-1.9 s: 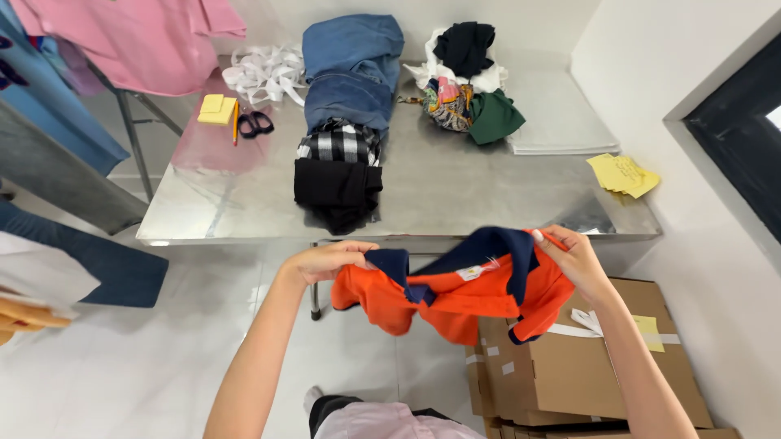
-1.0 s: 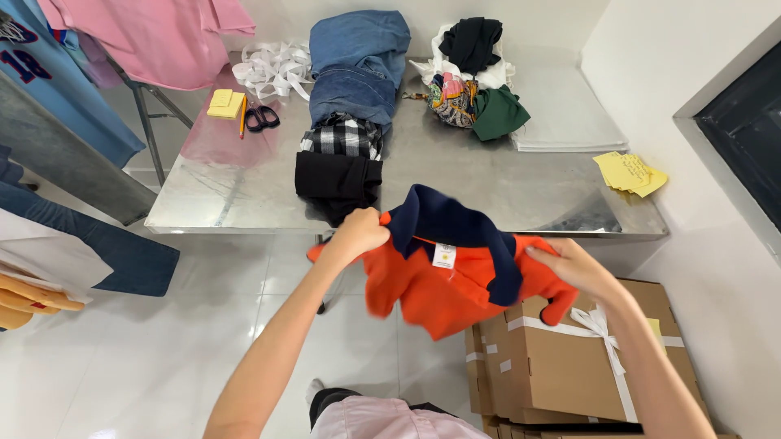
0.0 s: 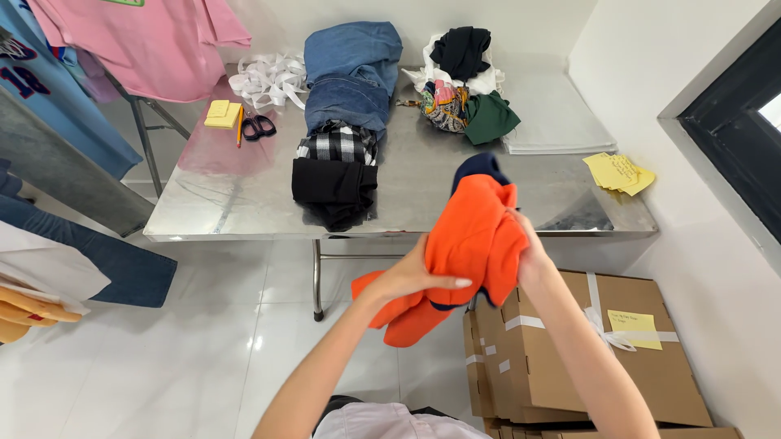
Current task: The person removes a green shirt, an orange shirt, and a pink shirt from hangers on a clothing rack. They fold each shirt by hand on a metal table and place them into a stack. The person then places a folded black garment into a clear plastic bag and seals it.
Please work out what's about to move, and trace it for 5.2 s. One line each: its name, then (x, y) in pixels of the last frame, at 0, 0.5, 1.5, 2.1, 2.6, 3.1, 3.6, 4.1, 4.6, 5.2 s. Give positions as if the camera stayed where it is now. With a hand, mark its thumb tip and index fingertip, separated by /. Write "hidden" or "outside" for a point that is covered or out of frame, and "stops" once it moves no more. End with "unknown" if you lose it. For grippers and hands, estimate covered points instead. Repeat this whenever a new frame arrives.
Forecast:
orange polo shirt with navy collar: (464, 250) (444, 282) (437, 283) (422, 285) (449, 254) (450, 215) (437, 150) (448, 140) (451, 131) (451, 131)
left hand: (462, 285)/(445, 240) (435, 276)/(437, 238) (399, 237)/(445, 262) (408, 248)/(407, 239) (421, 251)/(452, 270) (414, 187)/(436, 232) (420, 148)/(428, 168) (424, 138)/(432, 164) (411, 121)/(412, 129) (344, 106)/(356, 113)
right hand: (490, 203)/(487, 208) (484, 226)/(458, 237) (464, 257)/(460, 249) (446, 285)/(446, 281) (482, 253)/(483, 246) (476, 218)/(476, 213) (457, 141)/(465, 137) (441, 150)/(444, 133) (451, 137)/(456, 125) (440, 97)/(435, 93)

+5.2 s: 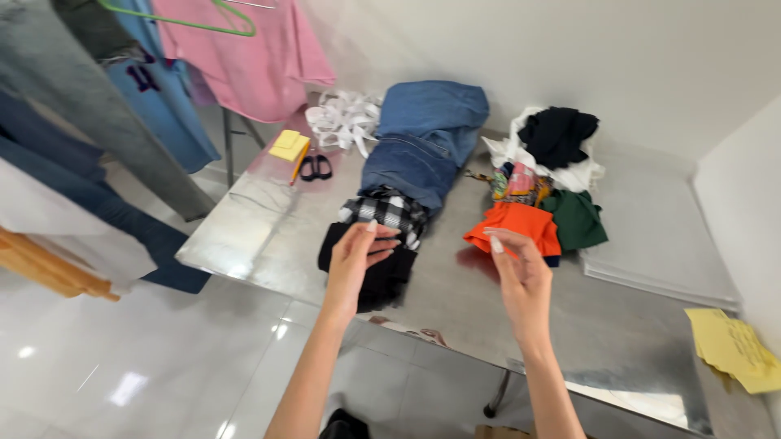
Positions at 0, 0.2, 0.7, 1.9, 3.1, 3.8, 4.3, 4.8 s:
pink T-shirt: (244, 55) (244, 55) (244, 55) (244, 55) (295, 91) (307, 142) (260, 183) (204, 237)
left hand: (374, 224)/(388, 231) (298, 207)/(315, 214) (139, 147)/(157, 155) (283, 62)/(285, 51) (295, 32)/(273, 18) (259, 62)/(256, 60) (184, 112)/(163, 116) (159, 126)/(131, 111)
right hand: (497, 245)/(492, 236) (474, 226)/(469, 218) (322, 168)/(322, 164) (284, 19)/(295, 7) (323, 78)/(320, 74) (290, 80)/(291, 78) (217, 114)/(216, 113) (180, 158)/(159, 125)

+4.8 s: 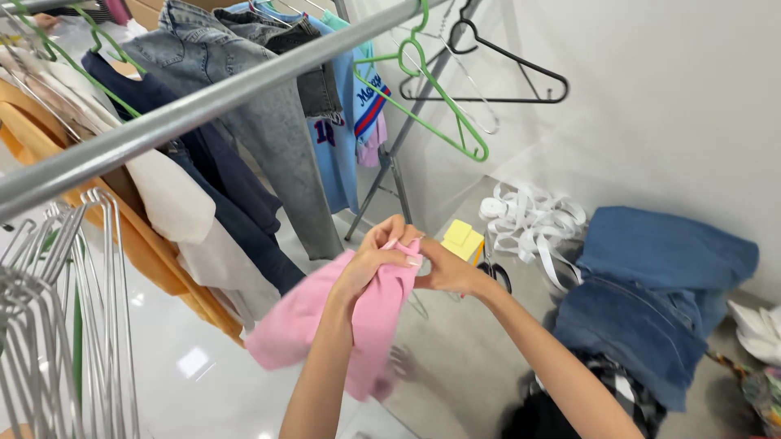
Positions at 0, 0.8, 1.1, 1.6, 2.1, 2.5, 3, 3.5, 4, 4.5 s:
pink T-shirt: (348, 317) outside outside outside outside outside outside outside outside outside
left hand: (412, 267)/(387, 243) outside outside outside outside outside outside outside outside outside
right hand: (401, 286)/(389, 241) outside outside outside outside outside outside outside outside outside

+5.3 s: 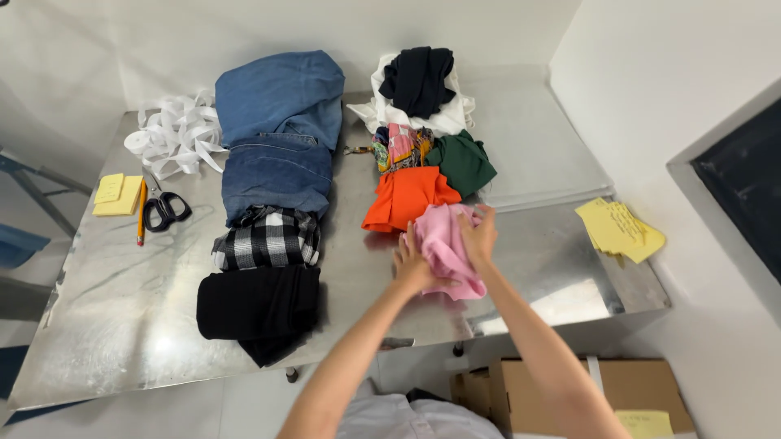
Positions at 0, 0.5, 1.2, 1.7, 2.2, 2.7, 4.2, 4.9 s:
left hand: (455, 281)/(427, 230) (433, 280)/(420, 242) (391, 246)/(373, 228) (91, 312)/(92, 290) outside outside outside outside
right hand: (452, 217)/(473, 207) (443, 252)/(446, 220) (464, 217)/(460, 193) (235, 226)/(227, 218) (61, 169)/(55, 160) (13, 83)/(18, 74) outside outside

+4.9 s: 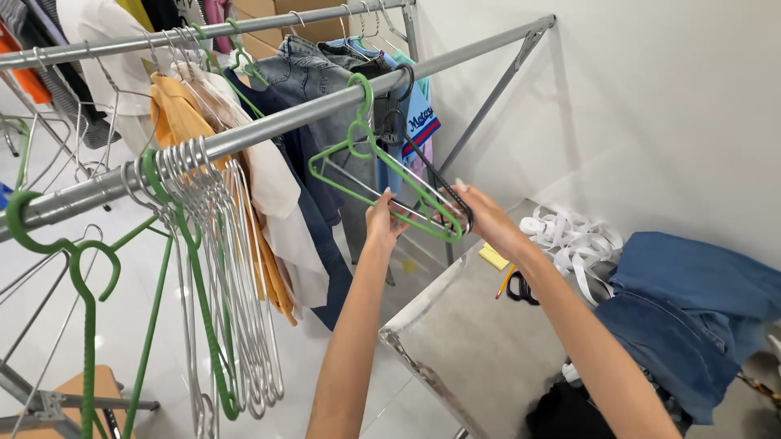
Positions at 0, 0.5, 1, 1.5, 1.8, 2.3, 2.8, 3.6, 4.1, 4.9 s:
green plastic hanger: (381, 183) (384, 183) (353, 193) (323, 224) (264, 245) (180, 294) (19, 390) outside hidden hidden
black plastic hanger: (421, 173) (409, 165) (392, 191) (343, 221) (278, 248) (199, 311) (57, 376) (32, 409) hidden hidden
silver wire hanger: (397, 189) (391, 182) (367, 193) (328, 228) (261, 257) (169, 321) (13, 428) hidden hidden hidden
bunch of wire and green hangers: (220, 280) (220, 280) (220, 280) (220, 280) (243, 261) (165, 315) outside outside hidden hidden
green plastic hanger: (104, 317) (104, 317) (104, 317) (104, 317) (104, 317) (65, 367) outside outside hidden hidden
left hand: (390, 191)/(391, 199) (388, 185)/(392, 192) (353, 192)/(355, 200) (343, 242)/(356, 241) (345, 244)/(364, 228) (336, 242)/(355, 234) (308, 265)/(327, 255) (310, 296)/(331, 284) (503, 423)/(515, 423) outside
right hand: (458, 186)/(444, 188) (415, 210)/(419, 186) (417, 211)/(407, 194) (361, 253)/(352, 231) (304, 292)/(296, 259) (209, 366)/(192, 322) outside/(74, 407) (506, 363)/(502, 343) outside outside

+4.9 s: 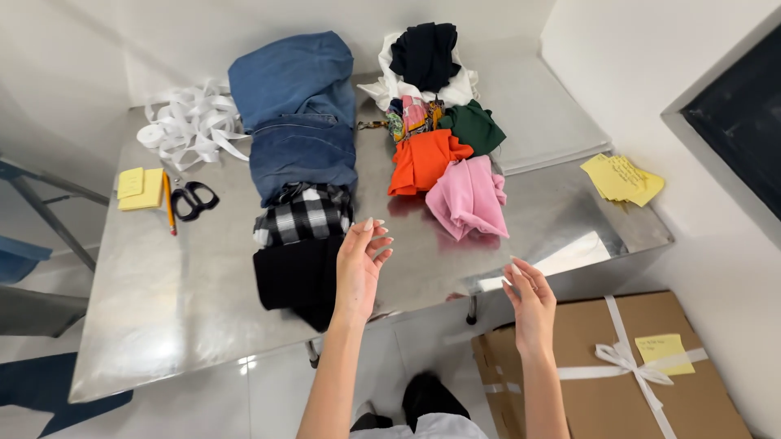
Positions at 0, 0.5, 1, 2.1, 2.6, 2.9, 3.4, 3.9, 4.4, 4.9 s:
clear plastic bag: (535, 116) (535, 116) (535, 116) (535, 115) (541, 119) (583, 108) (424, 105) (414, 123) (408, 125) (406, 128)
left hand: (369, 225)/(376, 224) (403, 162)/(407, 162) (412, 151)/(415, 155) (424, 143)/(428, 147) (423, 145)/(427, 147) (436, 139)/(443, 141) (380, 169)/(373, 170) (358, 191)/(366, 189) (361, 199)/(365, 192) (372, 203)/(368, 194)
right hand: (515, 271)/(513, 262) (518, 181)/(518, 177) (502, 182)/(503, 177) (521, 150)/(526, 136) (575, 123)/(566, 125) (533, 118)/(525, 127) (391, 188)/(385, 164) (376, 206)/(371, 192) (376, 200)/(374, 192) (383, 203)/(377, 197)

